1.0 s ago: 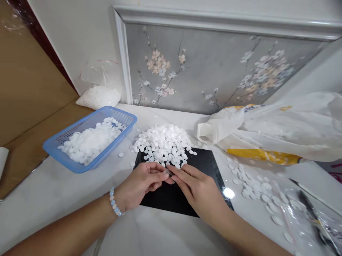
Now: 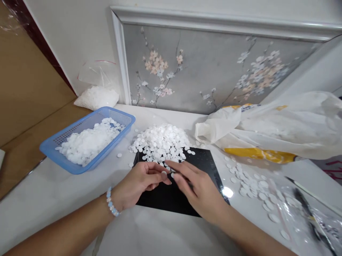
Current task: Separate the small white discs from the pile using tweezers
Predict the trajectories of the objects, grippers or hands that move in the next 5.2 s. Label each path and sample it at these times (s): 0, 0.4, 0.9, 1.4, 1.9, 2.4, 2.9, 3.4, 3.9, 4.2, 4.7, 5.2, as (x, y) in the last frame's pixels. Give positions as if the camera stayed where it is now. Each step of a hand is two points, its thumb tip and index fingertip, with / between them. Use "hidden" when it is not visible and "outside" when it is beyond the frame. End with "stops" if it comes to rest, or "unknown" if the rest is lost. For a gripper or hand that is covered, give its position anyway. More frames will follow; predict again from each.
small metal tweezers (snips): (175, 172) (196, 152) (182, 170) (190, 163) (186, 173) (184, 158) (176, 165) (176, 166) (176, 166) (177, 166) (176, 166) (193, 156)
left hand: (171, 174)/(170, 175) (156, 156)/(159, 156) (164, 166)/(163, 172) (165, 174)/(169, 176) (172, 173)/(173, 173) (172, 161)/(168, 160) (173, 161)/(173, 163) (176, 163)/(176, 167) (176, 164)/(176, 167) (175, 163)/(175, 166) (177, 164)/(176, 168) (160, 155)/(159, 165)
right hand: (174, 176)/(164, 165) (191, 154)/(195, 166) (177, 172)/(176, 174) (184, 161)/(185, 167) (180, 180)/(182, 180) (182, 160)/(176, 152) (181, 168)/(172, 157) (180, 170)/(171, 160) (182, 169)/(171, 161) (182, 168)/(171, 159) (183, 167)/(173, 160) (186, 158)/(188, 165)

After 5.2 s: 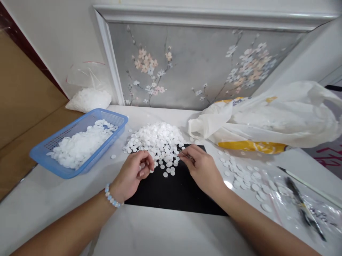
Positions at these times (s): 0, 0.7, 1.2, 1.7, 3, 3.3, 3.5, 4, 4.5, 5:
small metal tweezers (snips): (185, 154) (182, 165) (172, 160) (167, 165) (187, 154) (180, 170) (185, 163) (183, 165) (182, 166) (169, 165)
small white disc: hidden hidden hidden hidden hidden hidden hidden hidden (167, 170) (163, 164)
left hand: (152, 155)/(151, 165) (165, 175)/(167, 178) (164, 160)/(161, 164) (166, 163)/(164, 168) (148, 146)/(143, 162) (158, 158)/(156, 162) (154, 162)/(155, 165) (159, 167)/(157, 169) (169, 168)/(168, 175) (165, 162)/(166, 164)
right hand: (179, 155)/(181, 162) (173, 161)/(177, 170) (174, 165)/(165, 152) (171, 168)/(164, 159) (186, 151)/(184, 155) (173, 171)/(176, 173) (178, 164)/(181, 167) (180, 163)/(177, 168) (171, 164)/(173, 174) (171, 167)/(164, 157)

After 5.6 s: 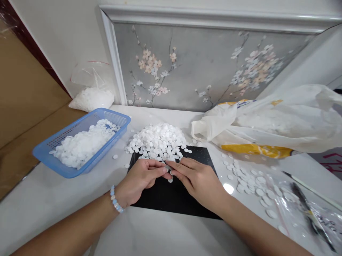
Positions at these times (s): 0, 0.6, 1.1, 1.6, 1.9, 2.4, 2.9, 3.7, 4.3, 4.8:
small metal tweezers (snips): (170, 169) (185, 159) (184, 168) (182, 168) (188, 161) (180, 170) (181, 172) (180, 164) (183, 159) (193, 152)
left hand: (169, 168)/(171, 171) (167, 166)/(167, 169) (151, 154)/(146, 166) (170, 179)/(169, 179) (166, 169)/(161, 173) (162, 162)/(164, 163) (162, 161)/(161, 165) (153, 145)/(155, 157) (169, 165)/(165, 171) (162, 164)/(161, 168)
right hand: (175, 170)/(167, 162) (180, 159)/(178, 158) (178, 174)/(183, 175) (177, 169)/(179, 172) (183, 165)/(182, 166) (173, 173)/(174, 174) (179, 173)/(176, 173) (173, 164)/(174, 168) (171, 163)/(177, 173) (182, 158)/(188, 161)

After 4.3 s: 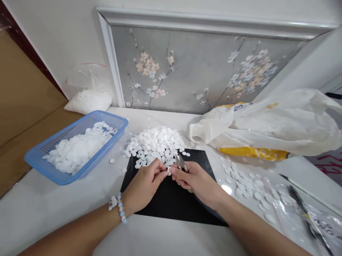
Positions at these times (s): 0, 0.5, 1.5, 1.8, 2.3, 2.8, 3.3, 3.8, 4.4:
small metal tweezers (snips): (182, 164) (191, 156) (181, 170) (186, 163) (185, 163) (185, 164) hidden hidden hidden
left hand: (167, 170)/(164, 176) (160, 169)/(159, 173) (155, 172)/(154, 168) (164, 164)/(167, 167) (172, 168)/(168, 179) (173, 175)/(166, 177) (158, 166)/(154, 180) (78, 131)/(77, 142) (138, 213)/(131, 179)
right hand: (170, 168)/(175, 178) (180, 163)/(187, 166) (172, 172)/(172, 174) (172, 166)/(177, 173) (171, 166)/(178, 177) (172, 161)/(172, 176) (152, 192)/(146, 202) (175, 205)/(154, 189) (222, 166)/(211, 161)

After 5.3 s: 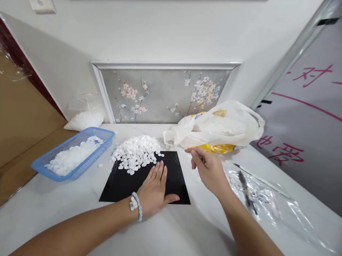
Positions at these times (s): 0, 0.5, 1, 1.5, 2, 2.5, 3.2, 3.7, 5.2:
small metal tweezers (snips): (202, 159) (202, 158) (205, 157) (209, 157) (207, 158) (209, 157) (142, 163) (149, 167) (142, 172)
left hand: (184, 197)/(172, 169) (203, 191)/(191, 164) (200, 210)/(188, 176) (176, 212)/(162, 178) (177, 198)/(166, 169) (198, 222)/(190, 180) (126, 163)/(133, 160) (134, 175)/(138, 169) (138, 169)/(139, 172)
right hand: (192, 150)/(185, 152) (193, 150)/(185, 152) (194, 151)/(188, 151) (196, 151)/(190, 152) (196, 152)/(191, 152) (196, 153)/(191, 154) (139, 163)/(135, 165) (142, 170)/(146, 174) (146, 172)/(140, 167)

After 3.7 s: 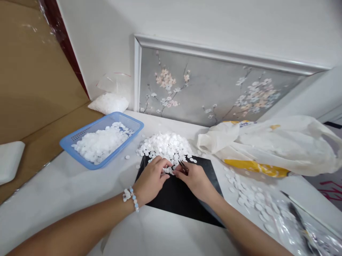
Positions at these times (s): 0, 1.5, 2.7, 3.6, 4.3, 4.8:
small metal tweezers (snips): (183, 168) (178, 173) (199, 177) hidden hidden hidden
left hand: (166, 174)/(172, 168) (179, 171)/(177, 174) (168, 159)/(167, 165) (155, 155)/(160, 153) (165, 170)/(169, 173) (165, 170)/(168, 174)
right hand: (175, 170)/(179, 175) (184, 175)/(174, 166) (187, 169)/(187, 175) (182, 231)/(165, 210) (185, 186)/(165, 175) (190, 169)/(183, 170)

